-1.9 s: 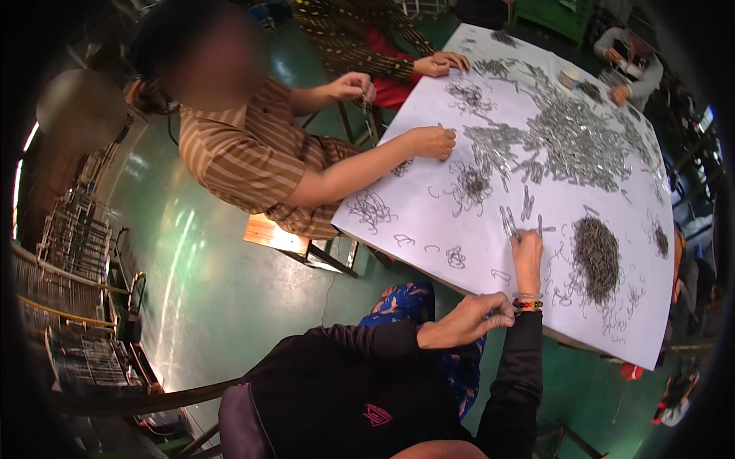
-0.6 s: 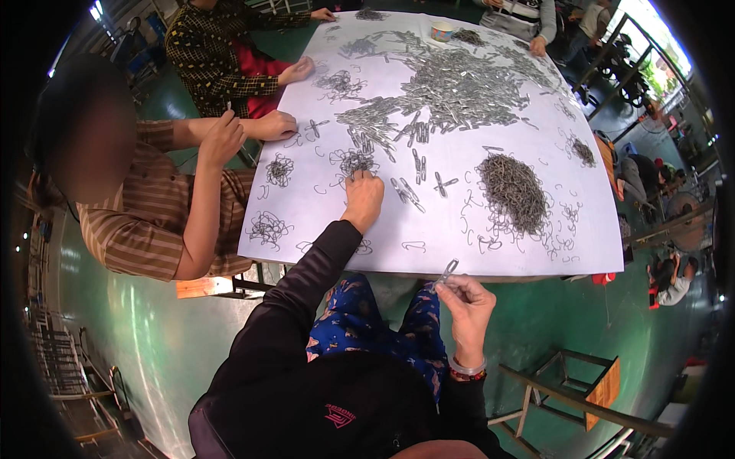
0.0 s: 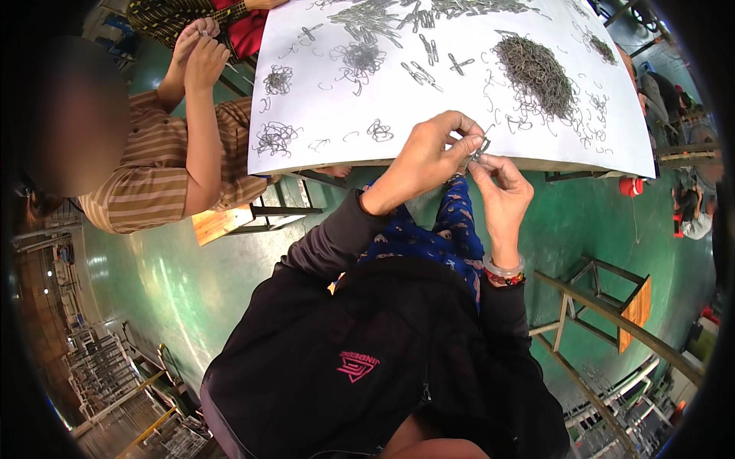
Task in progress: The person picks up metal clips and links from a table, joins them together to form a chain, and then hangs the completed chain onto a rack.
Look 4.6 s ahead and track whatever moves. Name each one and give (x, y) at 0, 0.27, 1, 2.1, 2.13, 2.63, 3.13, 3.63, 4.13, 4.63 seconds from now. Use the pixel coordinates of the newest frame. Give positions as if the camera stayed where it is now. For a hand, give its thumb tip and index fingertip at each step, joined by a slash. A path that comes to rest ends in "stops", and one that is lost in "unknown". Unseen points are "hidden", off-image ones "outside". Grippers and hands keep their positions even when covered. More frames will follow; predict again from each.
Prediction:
metal chain of clips and hooks: (478, 151) (477, 148) (450, 161) (476, 158) (477, 158) (472, 153) (488, 152) (474, 153) (505, 142) (490, 157)
flat slotted metal clip: (456, 64) (456, 64) (456, 64) (456, 64) (456, 64) (456, 64) (456, 64) (457, 73) (522, 128) (506, 142)
left hand: (479, 140)/(477, 136) (472, 144)/(470, 140) (450, 149)/(448, 148) (369, 83)/(362, 82) (369, 83)/(363, 82) (470, 148)/(466, 142) (468, 154)/(467, 146) (467, 156)/(470, 155) (484, 162)/(486, 148) (343, 78)/(340, 76)
right hand: (474, 166)/(478, 159) (478, 165)/(481, 153) (455, 110)/(455, 100) (474, 165)/(483, 155) (473, 164)/(482, 154) (466, 169)/(473, 158) (501, 133)/(497, 123) (460, 83)/(463, 81) (514, 143)/(513, 136) (496, 156)/(500, 151)

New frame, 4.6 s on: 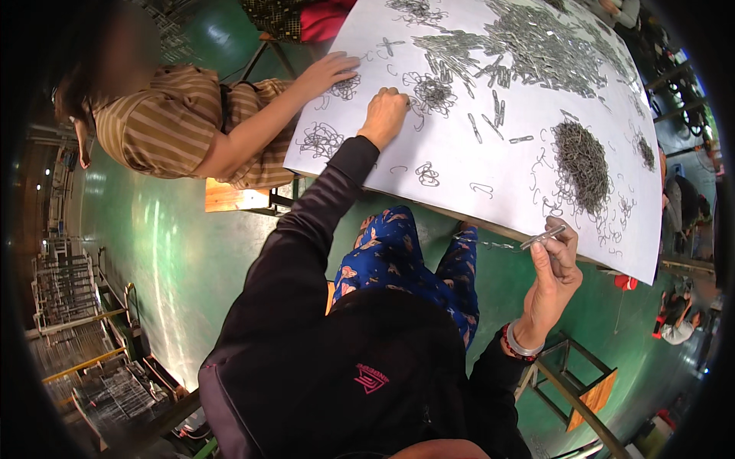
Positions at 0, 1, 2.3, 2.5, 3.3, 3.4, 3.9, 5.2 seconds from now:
metal chain of clips and hooks: (528, 242) (540, 230) (541, 230) (541, 240) (527, 255) (527, 251) (613, 312) hidden
flat slotted metal clip: (521, 139) (521, 139) (563, 218) (567, 227) (555, 244) (553, 242) hidden hidden
left hand: (409, 105)/(407, 101) (538, 232)/(537, 227) (511, 222)/(517, 199) (426, 115)/(435, 108) (553, 236)/(555, 228) (558, 239)/(560, 227) (617, 314)/(618, 303) (562, 252)/(568, 249)
right hand: (533, 243)/(539, 240) (535, 237)/(539, 228) (550, 230)/(556, 224) (549, 238)/(559, 234) (535, 249)/(553, 231) (534, 247)/(552, 230) (598, 312)/(618, 320) unknown

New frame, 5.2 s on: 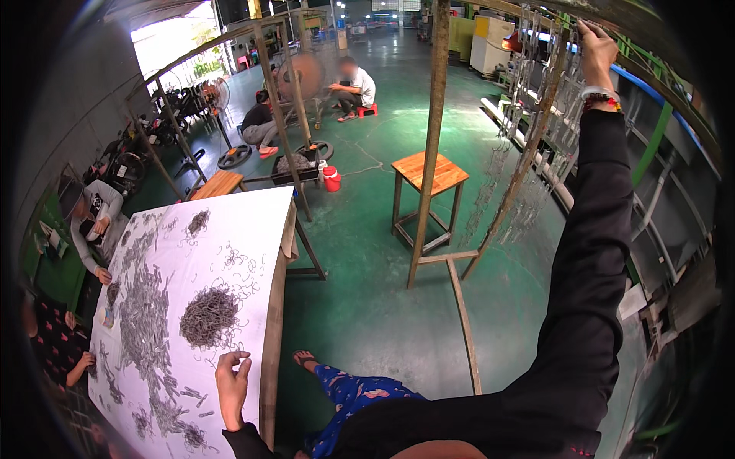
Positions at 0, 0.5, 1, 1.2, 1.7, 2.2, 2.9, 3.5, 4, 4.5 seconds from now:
metal chain of clips and hooks: hidden hidden hidden hidden (205, 394) (214, 378) (227, 363) (226, 413) (229, 423) (228, 428)
left hand: (248, 362)/(245, 357) (234, 386)/(231, 381) (198, 444)/(198, 445) (206, 454)/(206, 456) outside outside (243, 456)/(242, 456) (215, 453)/(216, 453) (206, 438)/(205, 435) (222, 433)/(220, 432)

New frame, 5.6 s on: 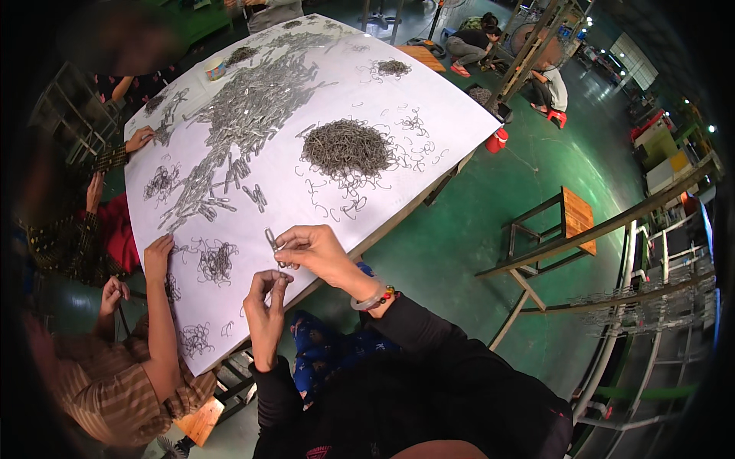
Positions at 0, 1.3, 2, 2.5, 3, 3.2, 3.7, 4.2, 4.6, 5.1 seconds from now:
metal chain of clips and hooks: (279, 266) (310, 278) (305, 280) (304, 300) (307, 289) (297, 279) (313, 277) (315, 275) (322, 273) (319, 265)
flat slotted metal clip: (273, 243) (310, 263) (306, 276) hidden hidden hidden hidden hidden hidden hidden
flat slotted metal clip: hidden hidden hidden (251, 192) (285, 216) (280, 220) (264, 234) stops
left hand: (280, 278)/(280, 279) (197, 267)/(195, 257) (292, 275)/(292, 271) (301, 293)/(300, 293) (309, 289)/(308, 289) (304, 289)/(303, 285) (304, 286)/(286, 269) (211, 263)/(209, 263) (202, 268)/(204, 273) (191, 277)/(195, 273)
right hand: (279, 253)/(277, 248) (311, 278)/(313, 268) (315, 284)/(314, 277) (260, 193)/(261, 194) (295, 210)/(293, 205) (300, 243)/(299, 230) (313, 261)/(315, 248) (318, 260)/(318, 250) (323, 264)/(322, 254) (321, 258)/(320, 249)

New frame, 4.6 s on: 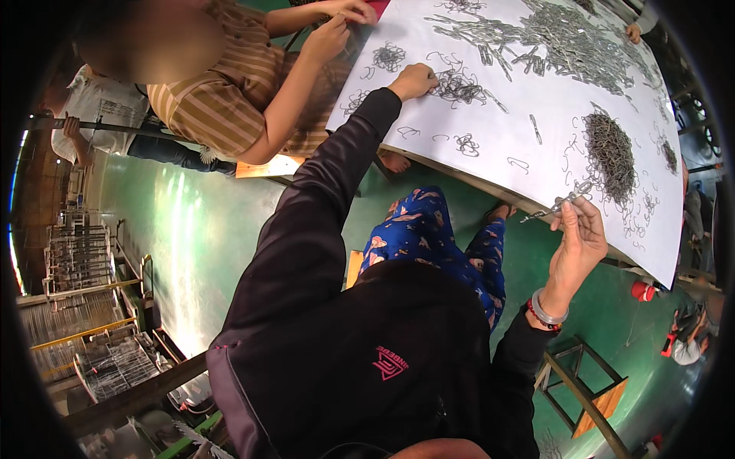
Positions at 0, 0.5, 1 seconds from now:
left hand: (436, 82)/(432, 86) (427, 76)/(431, 77) (386, 79)/(382, 77)
right hand: (567, 201)/(573, 196) (565, 196)/(571, 191) (580, 211)/(585, 205)

